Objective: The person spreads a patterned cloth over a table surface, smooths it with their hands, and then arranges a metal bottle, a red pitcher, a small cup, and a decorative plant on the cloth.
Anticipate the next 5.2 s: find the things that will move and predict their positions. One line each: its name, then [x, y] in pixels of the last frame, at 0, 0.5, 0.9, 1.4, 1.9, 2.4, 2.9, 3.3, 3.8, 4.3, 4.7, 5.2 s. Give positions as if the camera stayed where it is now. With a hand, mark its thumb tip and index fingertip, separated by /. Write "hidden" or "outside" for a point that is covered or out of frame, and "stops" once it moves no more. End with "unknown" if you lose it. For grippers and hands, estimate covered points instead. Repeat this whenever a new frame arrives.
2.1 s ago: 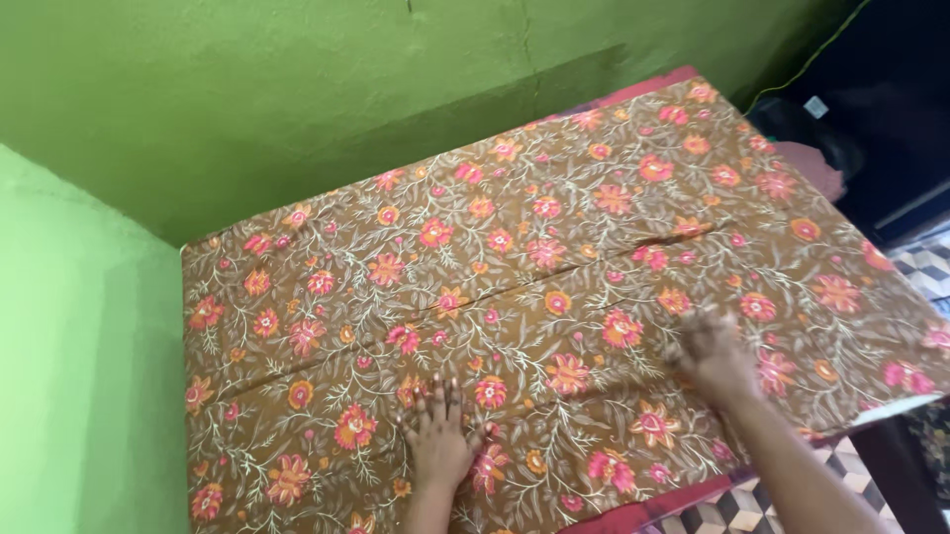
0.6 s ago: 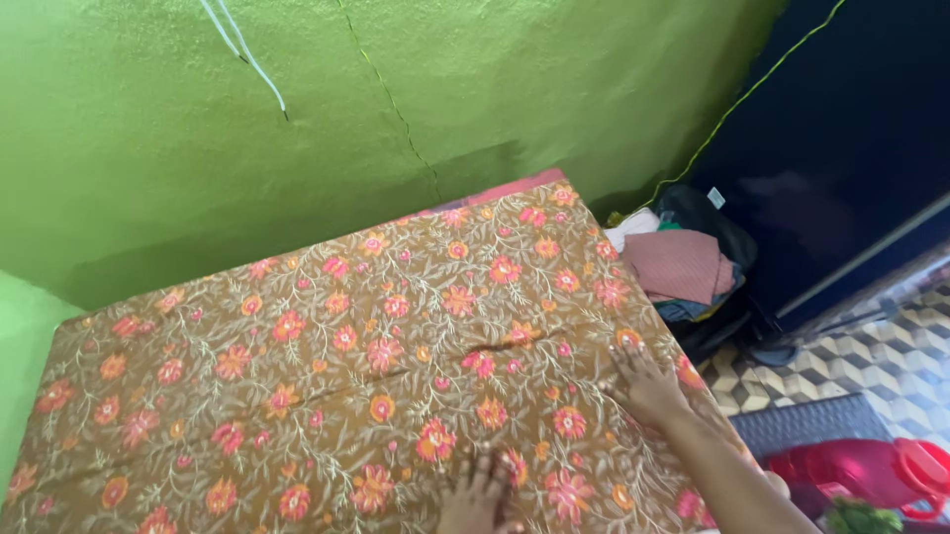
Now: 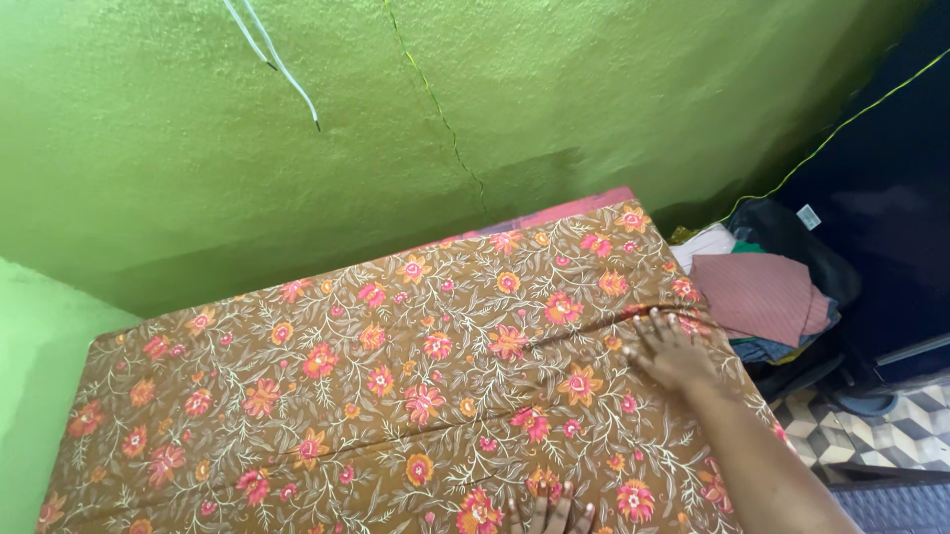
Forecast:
left hand: outside/[572, 497] outside/[577, 501] outside outside outside outside outside outside outside outside outside outside
right hand: [629, 350]/[639, 316] [643, 430]/[644, 382] outside/[736, 495] outside outside outside outside outside outside outside outside outside

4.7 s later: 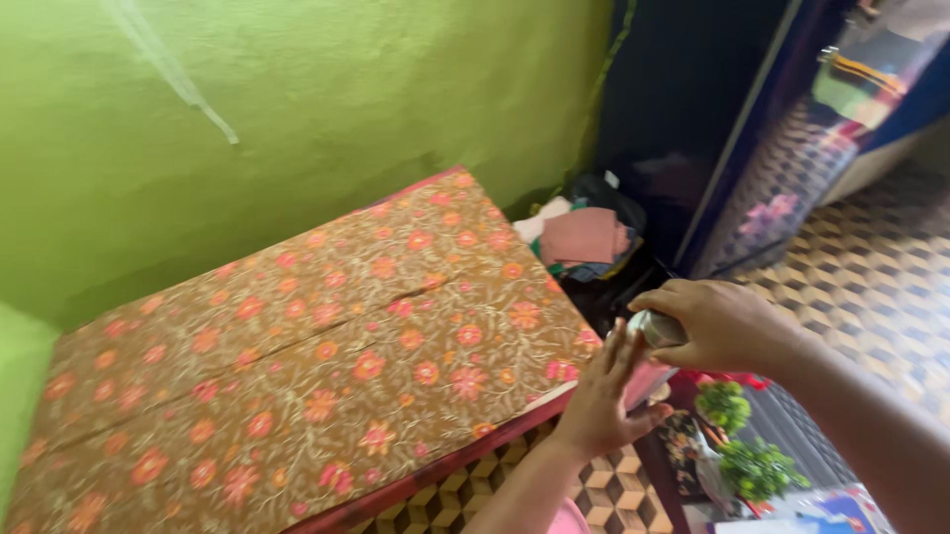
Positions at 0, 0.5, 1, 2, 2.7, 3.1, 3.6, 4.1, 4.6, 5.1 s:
stainless steel bottle: [647, 363] [465, 387] [321, 370] [190, 335] [123, 355] [104, 344] [114, 351] [144, 345] [84, 320] [50, 322]
left hand: [668, 412]/[631, 326] [505, 439]/[456, 387] [352, 417]/[322, 384] [231, 365]/[187, 352] [155, 372]/[117, 365] [129, 363]/[102, 351] [141, 369]/[105, 367] [178, 370]/[131, 367] [165, 429]/[144, 407] [154, 429]/[136, 402]
right hand: [652, 359]/[634, 303] [429, 334]/[443, 261] [386, 448]/[384, 398] [271, 419]/[271, 431] [215, 314]/[226, 309] [222, 327]/[180, 354] [179, 368]/[202, 351] [107, 364]/[110, 311] [70, 328]/[71, 279] [22, 327]/[35, 283]

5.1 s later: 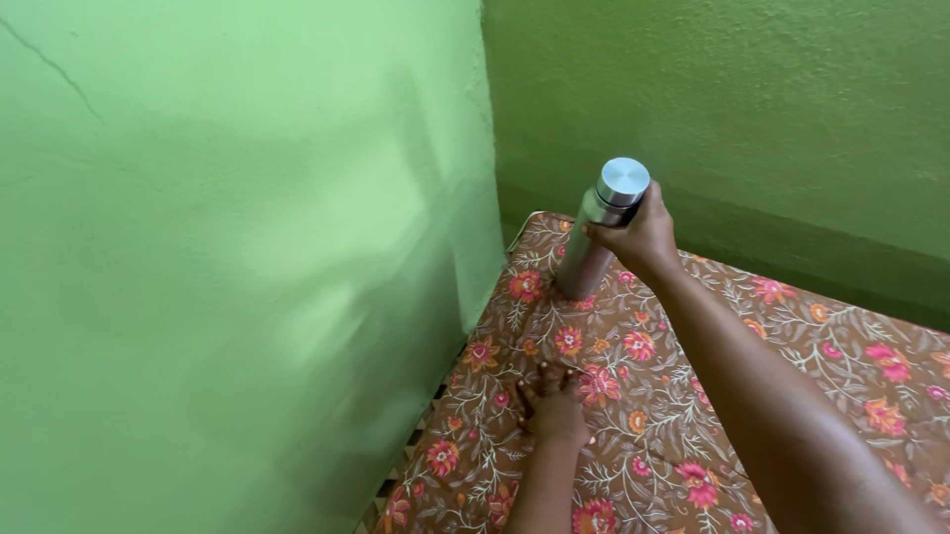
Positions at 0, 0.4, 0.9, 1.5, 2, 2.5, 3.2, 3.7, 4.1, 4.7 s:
left hand: [577, 427]/[572, 369] [580, 427]/[572, 366] [587, 430]/[575, 369] [634, 429]/[597, 383] [671, 434]/[742, 400] outside unknown
right hand: [586, 228]/[633, 183] [580, 230]/[626, 176] [598, 255]/[658, 181] [798, 317]/[800, 278] outside outside unknown

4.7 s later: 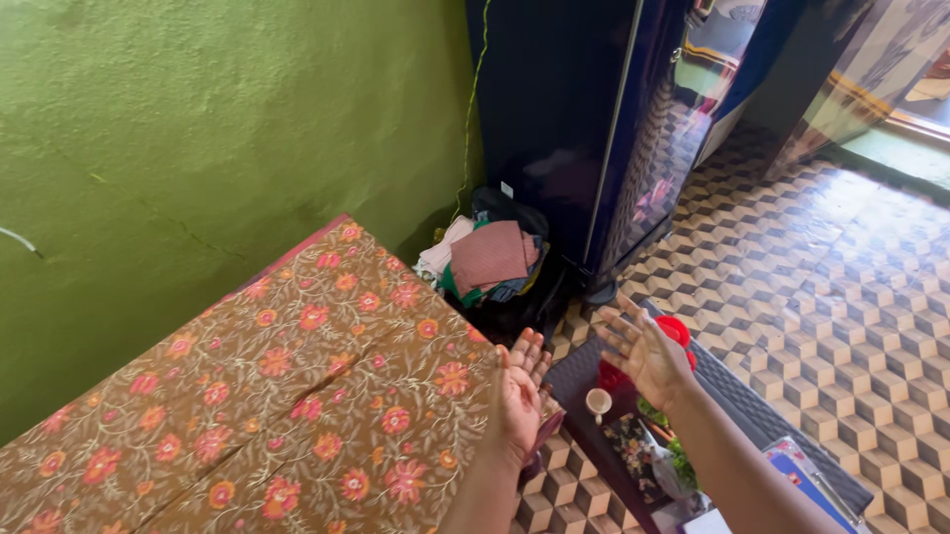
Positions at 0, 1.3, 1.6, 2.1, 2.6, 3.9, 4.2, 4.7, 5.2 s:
red plastic pitcher: [672, 338] [639, 369] [638, 373] [645, 359] [647, 324] [392, 406] [395, 394] [380, 363] [368, 361]
left hand: [497, 347]/[533, 330] [569, 360]/[582, 355] [579, 363]/[584, 357] [582, 358]/[584, 354] [580, 346]/[582, 341] [376, 470]/[320, 445] [391, 446]/[317, 429] [361, 395]/[286, 380] [353, 387]/[276, 377]
right hand: [641, 314]/[619, 301] [656, 374]/[657, 318] [659, 371]/[666, 324] [669, 362]/[670, 313] [661, 334]/[663, 276] [356, 427]/[293, 385] [343, 417]/[278, 379] [333, 368]/[262, 339] [325, 365]/[271, 333]

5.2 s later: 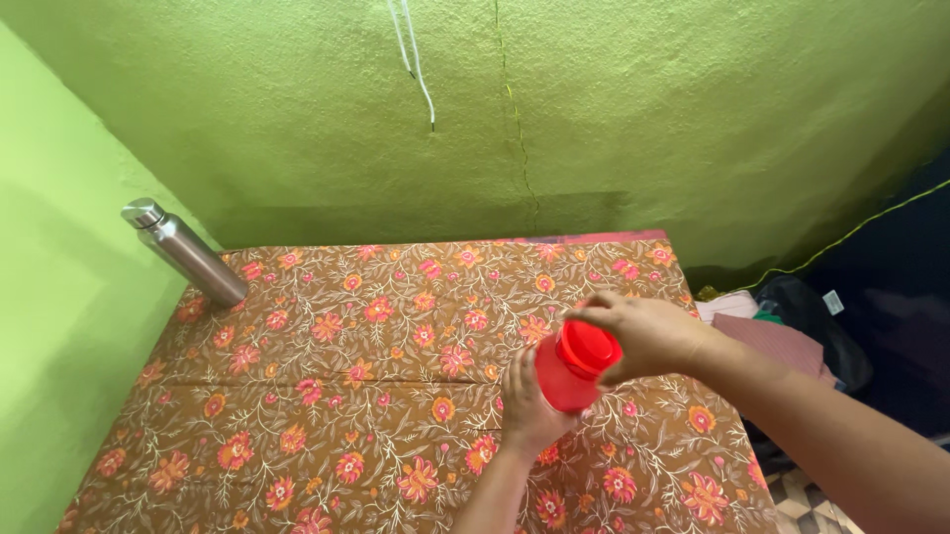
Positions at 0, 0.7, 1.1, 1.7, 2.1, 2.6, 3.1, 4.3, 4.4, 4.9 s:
red plastic pitcher: [574, 365] [569, 360] [570, 363] [566, 365] [564, 362] [567, 344] [571, 323] [639, 240] stops
left hand: [587, 407]/[534, 347] [579, 402]/[527, 342] [573, 401]/[524, 341] [569, 409]/[530, 337] [566, 406]/[530, 334] [570, 388]/[523, 317] [582, 370]/[537, 303] [537, 408]/[543, 386] stops
right hand: [607, 389]/[570, 315] [611, 381]/[548, 318] [606, 389]/[548, 323] [574, 388]/[574, 310] [568, 383]/[586, 313] [594, 340]/[610, 269] [577, 326]/[588, 252] [640, 224]/[654, 174] [640, 221]/[655, 174] [634, 214]/[655, 172]

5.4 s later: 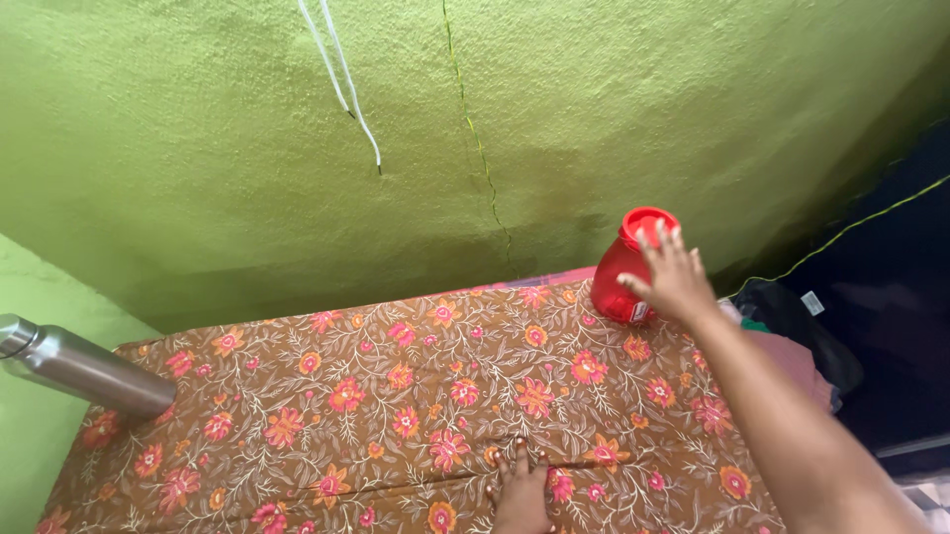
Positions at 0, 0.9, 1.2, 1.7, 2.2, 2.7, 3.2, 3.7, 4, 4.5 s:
left hand: [544, 527]/[543, 457] [384, 459]/[468, 406] [417, 486]/[498, 438] outside outside outside outside outside outside outside
right hand: [621, 274]/[642, 228] [796, 450]/[688, 404] [824, 523]/[706, 466] outside outside outside outside outside outside outside

